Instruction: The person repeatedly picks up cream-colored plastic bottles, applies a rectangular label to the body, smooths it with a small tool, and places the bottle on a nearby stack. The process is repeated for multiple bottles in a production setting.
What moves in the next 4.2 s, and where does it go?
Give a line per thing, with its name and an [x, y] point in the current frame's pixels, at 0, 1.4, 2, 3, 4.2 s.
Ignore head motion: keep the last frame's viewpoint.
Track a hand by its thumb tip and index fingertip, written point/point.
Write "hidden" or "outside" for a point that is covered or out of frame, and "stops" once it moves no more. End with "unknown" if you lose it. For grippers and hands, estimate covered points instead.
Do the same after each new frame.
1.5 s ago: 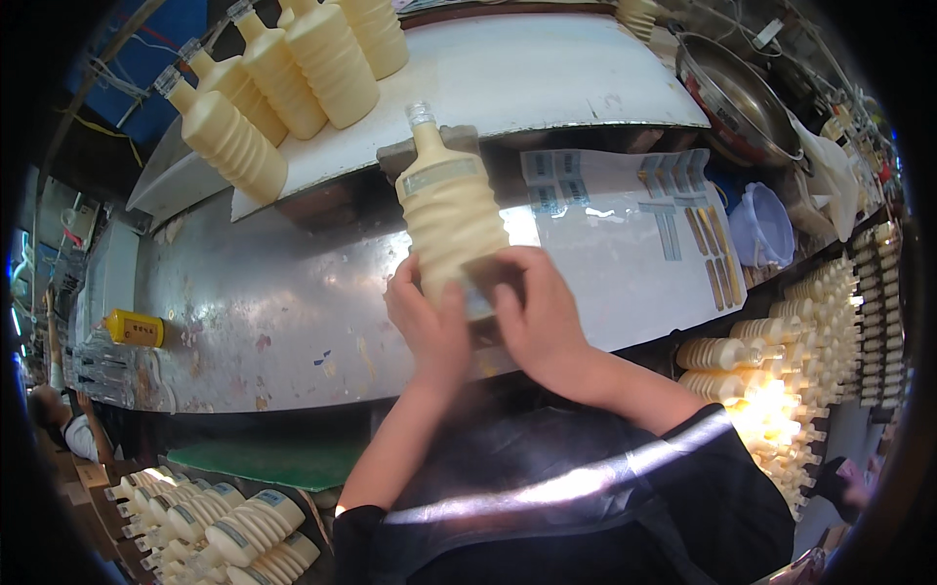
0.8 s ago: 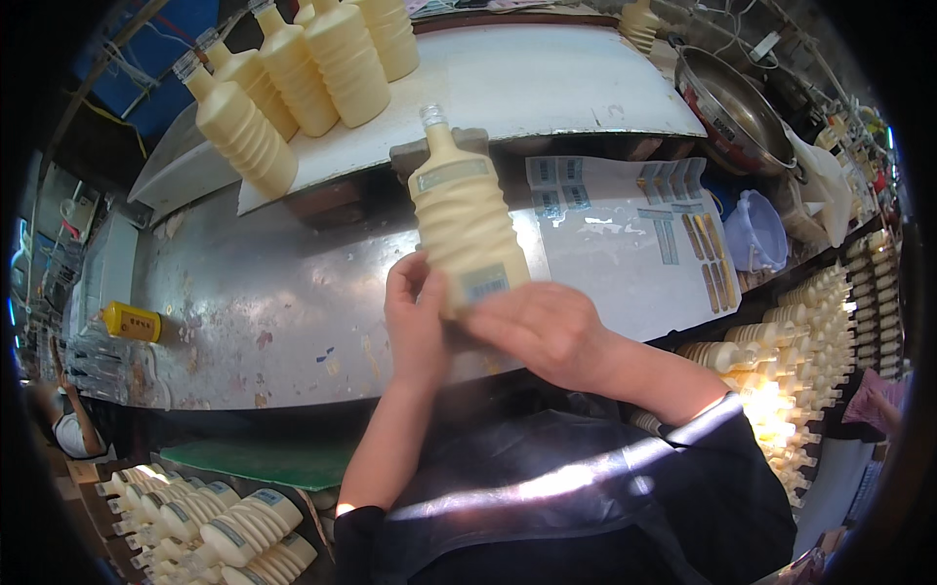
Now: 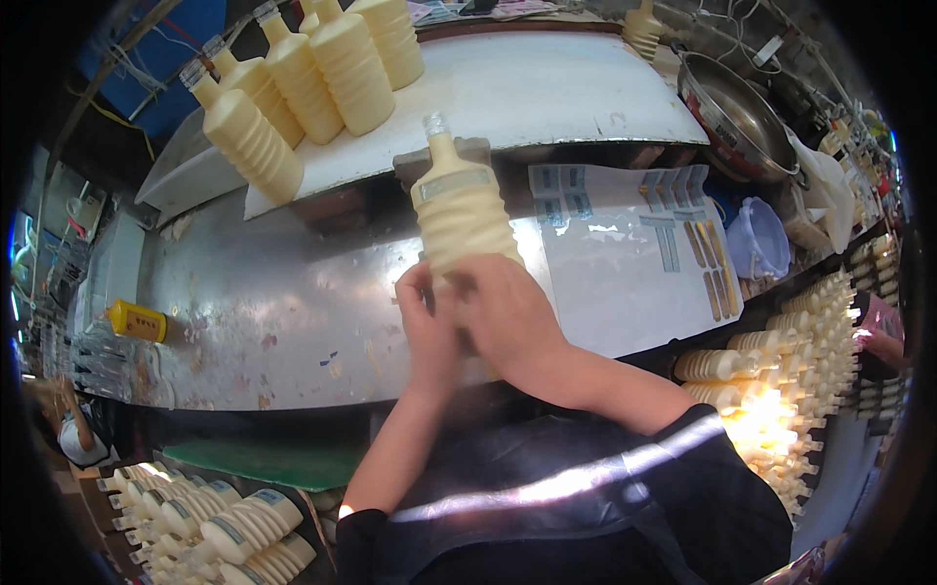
cream ribbed bottle with barcode label: [464, 231] [472, 238] [476, 248] [299, 512] outside
flat brown scraper: [460, 287] hidden [514, 185] [479, 165] [414, 231]
left hand: [439, 280]/[429, 262] [418, 270]/[427, 261] [424, 200]/[424, 195] [264, 510]/[245, 504] outside
right hand: [471, 297]/[463, 272] [464, 352]/[450, 338] [520, 183]/[524, 158] [481, 152]/[470, 123] [409, 219]/[401, 190]

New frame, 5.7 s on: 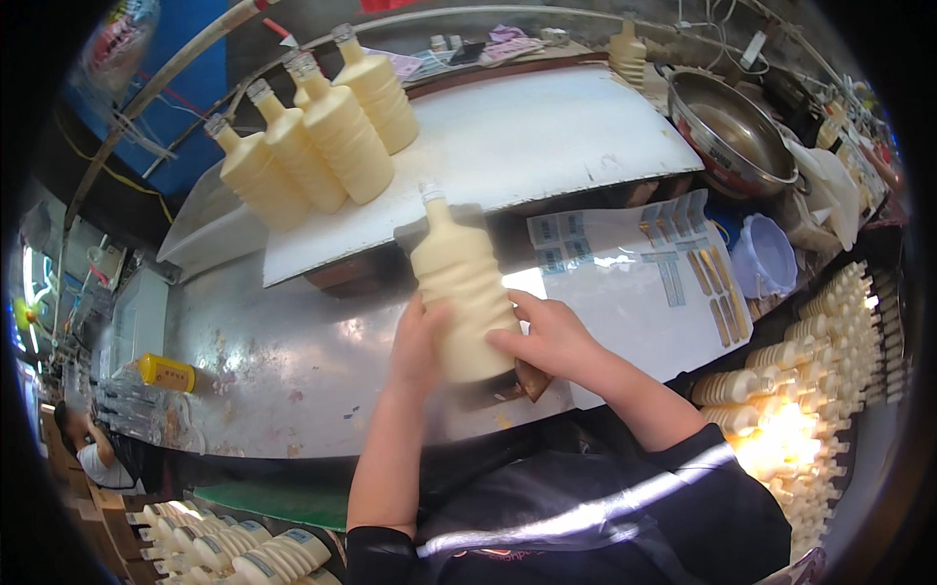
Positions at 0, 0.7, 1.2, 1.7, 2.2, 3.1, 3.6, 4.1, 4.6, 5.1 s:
flat brown scraper: [531, 374] [636, 368] [671, 372] [682, 350] [689, 350] [664, 395] [640, 431] [570, 355] [531, 307] [515, 308]
gold rectangular label: [700, 272] [700, 272] [700, 272] [697, 273] [700, 278] [692, 346] [622, 323] [496, 284] [460, 256] [451, 254]
left hand: [446, 300]/[446, 275] [452, 348]/[403, 294] [486, 354]/[437, 302] [601, 390]/[614, 373] [599, 407]/[613, 391] [610, 402]/[622, 389] [612, 360]/[620, 346] [460, 293]/[457, 284] [423, 265]/[422, 263] [418, 268]/[416, 262]
right hand: [495, 333]/[499, 292] [637, 329]/[636, 321] [684, 331]/[683, 320] [699, 311]/[698, 295] [702, 311]/[698, 293] [682, 376]/[684, 367] [628, 375]/[612, 354] [528, 303]/[517, 307] [491, 257]/[495, 265] [467, 250]/[476, 245]

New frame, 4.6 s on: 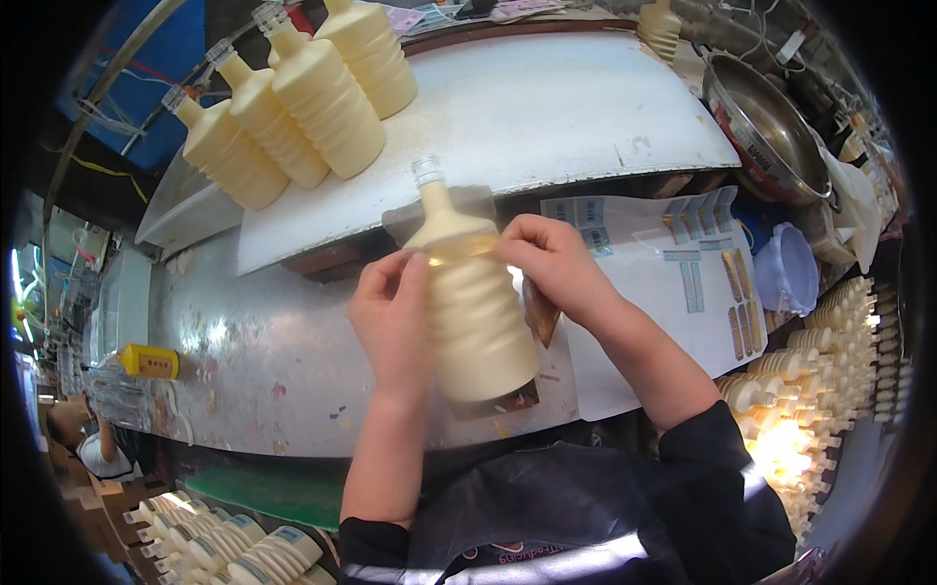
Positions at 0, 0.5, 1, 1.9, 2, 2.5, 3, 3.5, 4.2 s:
flat brown scraper: [542, 312] [523, 311] [523, 319] [524, 313] [524, 313] [520, 320] [522, 309] stops
left hand: [416, 257]/[415, 254] [410, 261]/[408, 252] [425, 246]/[416, 236] [433, 245]/[420, 233] [433, 245]/[420, 233] [432, 247]/[418, 233] [427, 243]/[418, 233] stops
right hand: [498, 250]/[502, 257] [470, 240]/[480, 231] [472, 245]/[479, 231] [473, 242]/[474, 227] [473, 242]/[474, 227] [468, 247]/[478, 230] [473, 235]/[470, 227] stops

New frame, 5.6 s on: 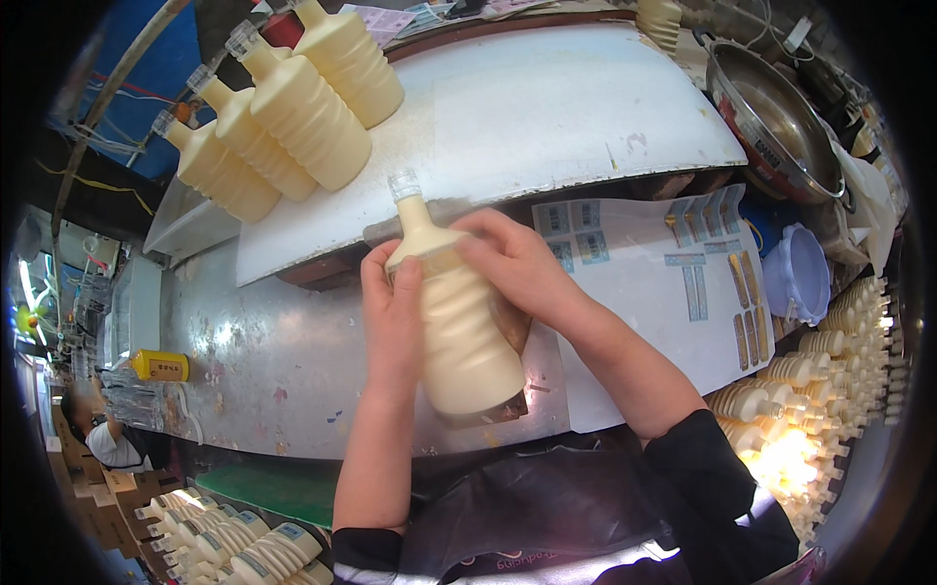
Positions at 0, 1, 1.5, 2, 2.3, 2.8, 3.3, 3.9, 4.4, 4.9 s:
flat brown scraper: [512, 322] [471, 253] [507, 313] [507, 314] [506, 314] [513, 314] [513, 315] [518, 313] [512, 319] [497, 320]
left hand: [406, 257]/[404, 245] [413, 255]/[408, 245] [370, 260]/[404, 240] [393, 259]/[411, 241] [412, 254]/[419, 244] [381, 263]/[409, 250] [400, 259]/[414, 254] [392, 273]/[409, 259] [404, 260]/[415, 255] [415, 258]/[413, 249]
right hand: [458, 244]/[453, 237] [486, 239]/[484, 210] [464, 244]/[473, 232] [453, 252]/[473, 235] [453, 255]/[473, 235] [459, 251]/[475, 235] [460, 251]/[476, 236] [468, 249]/[479, 236] [462, 254]/[475, 238] [441, 262]/[478, 237]

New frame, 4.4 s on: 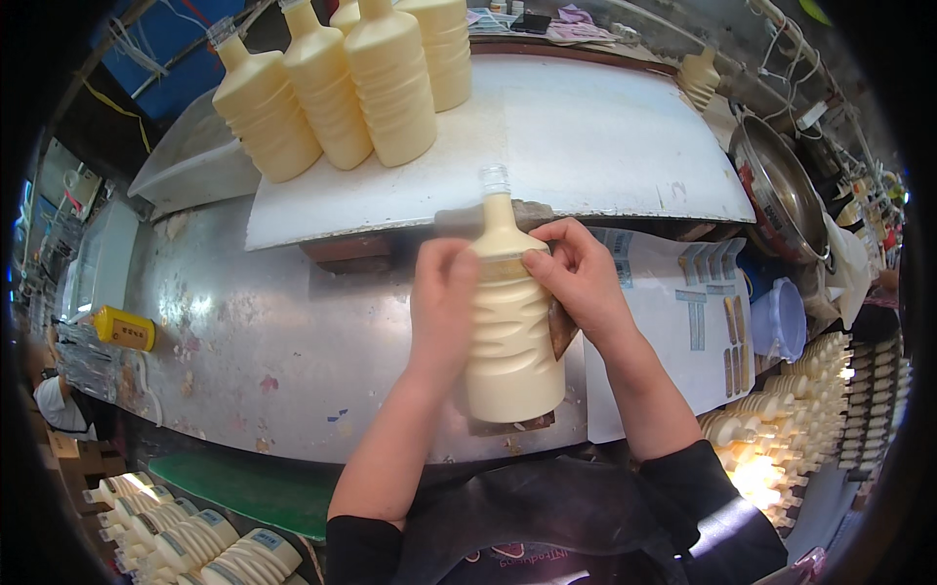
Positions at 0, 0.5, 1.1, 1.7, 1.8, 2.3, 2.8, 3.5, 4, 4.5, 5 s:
flat brown scraper: [561, 328] [550, 326] [547, 326] [543, 325] [543, 323] [543, 325] [563, 322] [571, 275] [524, 244] [526, 281] [522, 223]
left hand: [465, 253]/[468, 250] [474, 253]/[466, 244] [450, 247]/[469, 243] [458, 246]/[469, 243] [452, 244]/[467, 242] [446, 255]/[459, 245] [460, 250]/[471, 241] [440, 273]/[438, 250] [522, 344]/[498, 275] [525, 316]/[461, 251] [489, 260]/[456, 241]
right hand: [524, 257]/[533, 245] [508, 262]/[538, 244] [505, 261]/[538, 245] [501, 262]/[537, 237] [501, 261]/[536, 236] [502, 262]/[535, 240] [538, 240]/[520, 241] [564, 237]/[553, 229] [539, 249]/[533, 215] [548, 297]/[546, 283] [543, 232]/[549, 195]

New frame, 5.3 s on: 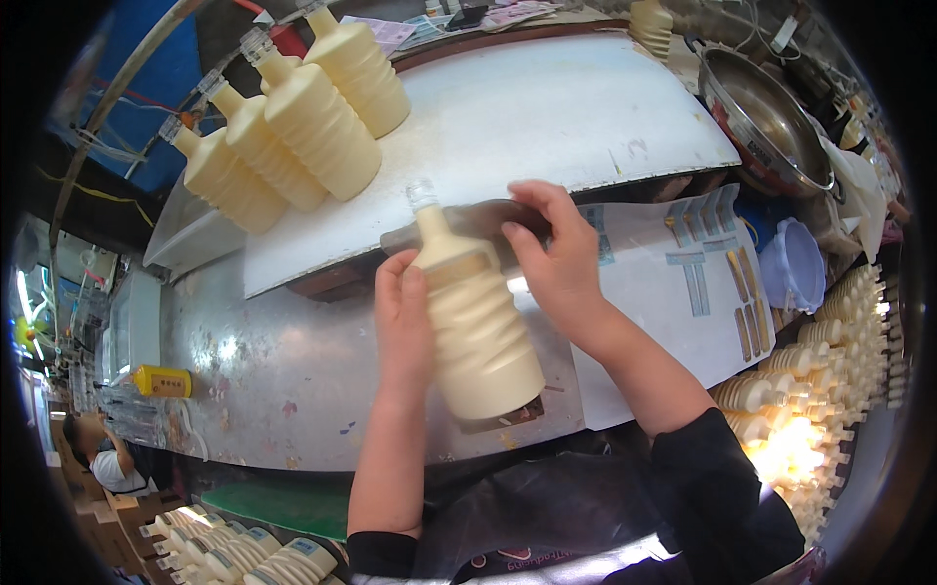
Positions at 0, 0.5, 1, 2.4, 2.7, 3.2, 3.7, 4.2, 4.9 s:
flat brown scraper: [508, 221] [454, 292] [508, 319] [442, 311] [440, 281] [436, 224] [396, 251] [428, 192] [453, 225]
left hand: [410, 268]/[419, 255] [411, 275]/[434, 254] [431, 261]/[423, 256] [418, 273]/[427, 261] [399, 284]/[426, 269] [396, 288]/[423, 273] [403, 284]/[420, 276] [406, 279]/[420, 273] [498, 349]/[422, 278]
right hand: [511, 227]/[515, 193] [494, 320]/[468, 311] [462, 261]/[482, 240] [479, 308]/[457, 301] [446, 336]/[415, 322] [436, 243]/[426, 214] [433, 260]/[408, 230] [427, 214]/[428, 170] [472, 222]/[463, 184]

